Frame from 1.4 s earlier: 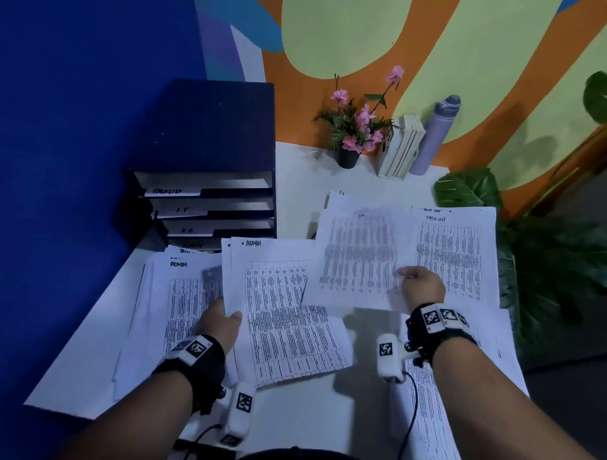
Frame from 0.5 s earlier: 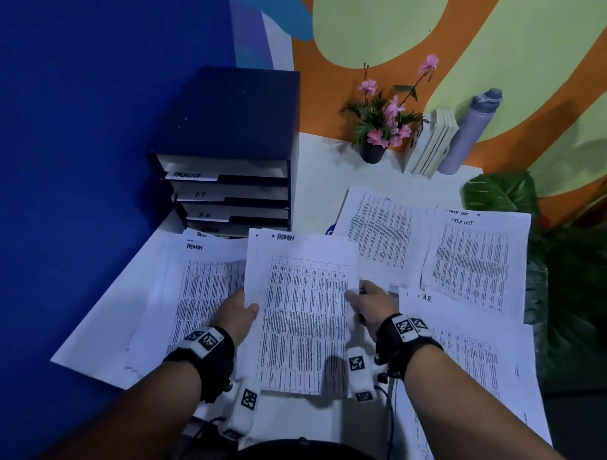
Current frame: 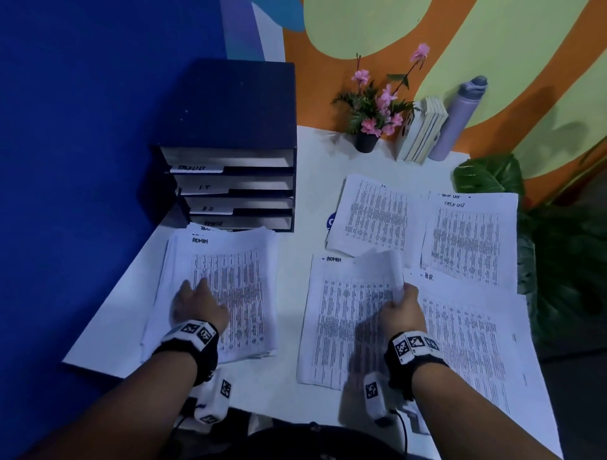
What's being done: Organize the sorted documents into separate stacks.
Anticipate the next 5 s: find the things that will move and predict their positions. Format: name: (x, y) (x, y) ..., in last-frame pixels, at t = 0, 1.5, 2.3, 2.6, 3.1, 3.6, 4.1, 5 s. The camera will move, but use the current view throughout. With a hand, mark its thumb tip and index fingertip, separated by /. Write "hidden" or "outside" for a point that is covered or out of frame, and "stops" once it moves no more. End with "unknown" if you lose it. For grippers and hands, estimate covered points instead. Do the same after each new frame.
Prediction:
ADMIN sheets with printed table: (351, 321) (323, 286) (323, 286) (323, 286) (323, 286) (323, 286) (323, 286) hidden
ADMIN sheets with printed table: (230, 292) (245, 298) (274, 302) (272, 301) (288, 323) (278, 308) (283, 309) (337, 325)
left hand: (224, 304)/(201, 278) (213, 297)/(214, 293) (220, 286)/(219, 289) (223, 287)/(228, 292) (221, 320)/(186, 286) (217, 297)/(209, 289) (207, 291)/(211, 289) (220, 317)/(192, 286)
right hand: (394, 302)/(402, 287) (310, 294)/(312, 293) (326, 298)/(327, 297) (328, 292)/(331, 287) (337, 308)/(333, 304) (326, 303)/(321, 294) (333, 303)/(333, 298) (382, 322)/(400, 285)

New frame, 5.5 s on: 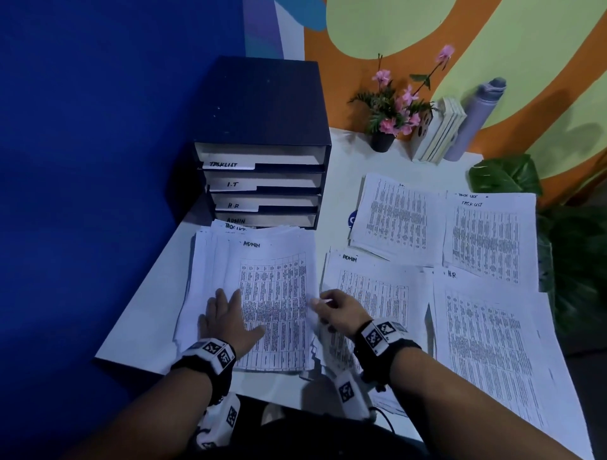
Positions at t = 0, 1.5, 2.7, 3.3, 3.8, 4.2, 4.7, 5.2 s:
ADMIN sheets with printed table: (273, 304) (358, 310) (391, 300) stops
I.T. sheets with printed table: hidden (265, 303) (316, 288) (379, 291) (391, 276) (414, 234) (390, 207) (390, 207)
mostly blank I.T. sheets: hidden hidden (233, 275) (233, 275) (233, 275) (233, 275) (233, 275) (270, 301)
left hand: (264, 324)/(236, 288) (228, 307)/(212, 297) (260, 277)/(255, 279) (301, 265)/(298, 275) (343, 265)/(341, 256) (323, 263)/(311, 245) (281, 280)/(263, 260) (273, 308)/(251, 286)
right hand: (309, 298)/(318, 301) (391, 321)/(404, 296) (353, 284)/(359, 291) (416, 294)/(418, 290) (428, 276)/(441, 259) (447, 273)/(449, 257) (438, 242)/(452, 225) (318, 287)/(323, 288)

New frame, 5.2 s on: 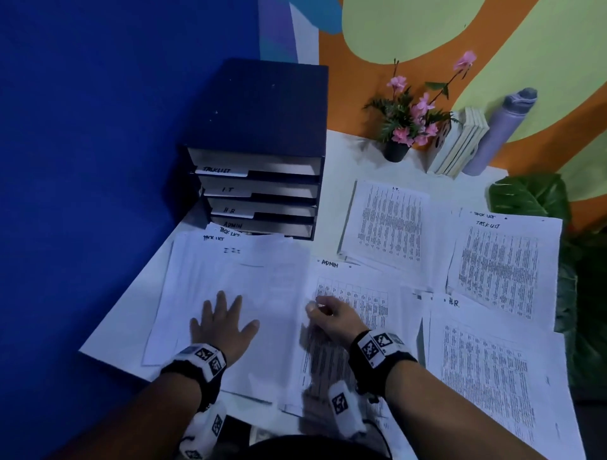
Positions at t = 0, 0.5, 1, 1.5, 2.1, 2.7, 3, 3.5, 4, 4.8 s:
mostly blank I.T. sheets: (258, 311) (283, 318) (288, 322) (292, 321) (295, 308) (373, 282) (405, 237) (391, 229) stops
ADMIN sheets with printed table: hidden hidden hidden hidden hidden (255, 305) (251, 304) (259, 308) (258, 327) (234, 333)
left hand: (256, 320)/(238, 295) (231, 297)/(229, 300) (221, 306)/(208, 280) (235, 294)/(227, 300) (239, 278)/(243, 284) (229, 297)/(220, 266) (210, 301)/(208, 277) (218, 302)/(217, 288) (223, 308)/(218, 290) (220, 297)/(203, 310)
right hand: (302, 304)/(311, 303) (317, 311)/(320, 307) (334, 314)/(331, 317) (338, 317)/(335, 313) (332, 295)/(347, 283) (415, 310)/(413, 301) (441, 268)/(452, 248) (409, 239)/(414, 228) (323, 310)/(325, 313) (327, 306)/(335, 309)

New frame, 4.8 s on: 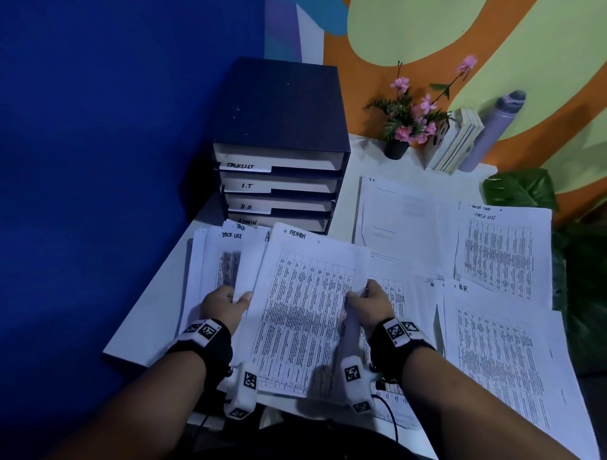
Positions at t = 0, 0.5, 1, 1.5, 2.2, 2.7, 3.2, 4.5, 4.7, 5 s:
ADMIN sheets with printed table: (303, 313) (320, 314) (385, 332) (407, 304) stops
bunch of TASK LIST sheets: (226, 266) (226, 266) (226, 266) (289, 309) (304, 315) (311, 329) (305, 321) (309, 325) (308, 323) (312, 309)
left hand: (247, 291)/(232, 304) (245, 291)/(250, 297) (252, 308)/(223, 283) (263, 321)/(252, 290) (244, 296)/(236, 278) (229, 299)/(216, 285) (247, 284)/(246, 295) (241, 298)/(235, 291) (244, 290)/(241, 291) (242, 297)/(251, 287)
right hand: (351, 295)/(360, 298) (356, 298)/(360, 289) (413, 315)/(432, 287) (323, 308)/(331, 306) (342, 294)/(348, 300) (352, 307)/(352, 307) (348, 297)/(353, 303) (353, 301)/(350, 301) (352, 297)/(354, 300) (358, 291)/(361, 296)

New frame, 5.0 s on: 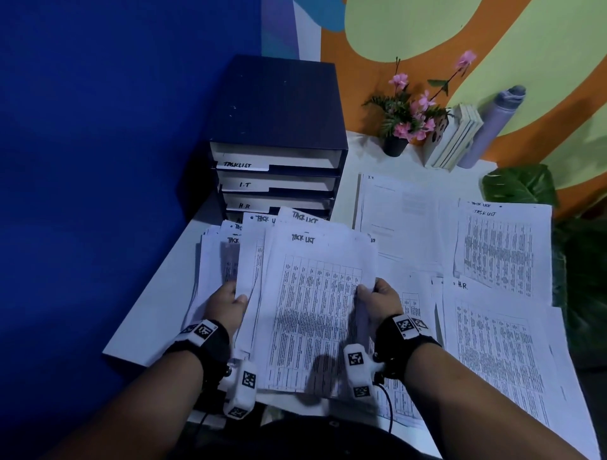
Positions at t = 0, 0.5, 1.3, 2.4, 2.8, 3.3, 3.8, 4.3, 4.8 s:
bunch of TASK LIST sheets: (311, 308) (314, 327) (304, 315) (304, 330) (317, 334) (305, 326) (308, 339) (312, 331) (303, 319)
left hand: (241, 296)/(249, 286) (242, 315)/(206, 284) (244, 280)/(245, 282) (236, 296)/(245, 296) (238, 314)/(202, 283) (229, 298)/(237, 285) (239, 300)/(210, 271) (226, 293)/(218, 294) (245, 305)/(254, 300)
right hand: (357, 290)/(361, 294) (365, 298)/(369, 300) (351, 287)/(353, 282) (348, 294)/(351, 288) (363, 297)/(365, 298) (347, 293)/(349, 292) (351, 298)/(349, 286) (355, 298)/(355, 293) (347, 289)/(354, 278)

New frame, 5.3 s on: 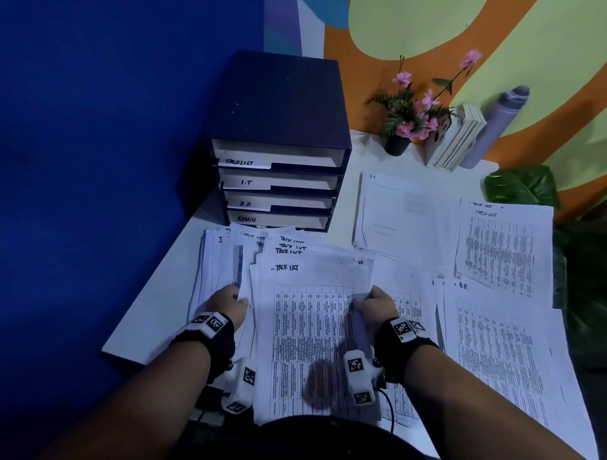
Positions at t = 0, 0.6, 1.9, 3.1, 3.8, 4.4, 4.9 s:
bunch of TASK LIST sheets: (311, 337) (314, 339) (314, 343) (311, 323) (309, 219) (308, 255) (356, 246)
left hand: (243, 299)/(235, 305) (248, 313)/(214, 282) (248, 319)/(232, 295) (237, 290)/(237, 288) (267, 230)/(251, 210) (268, 246)/(261, 233) (314, 242)/(306, 232)
right hand: (351, 304)/(354, 304) (363, 303)/(370, 301) (358, 302)/(359, 302) (352, 287)/(360, 273) (367, 211)/(377, 197) (347, 260)/(351, 244) (418, 274)/(419, 274)

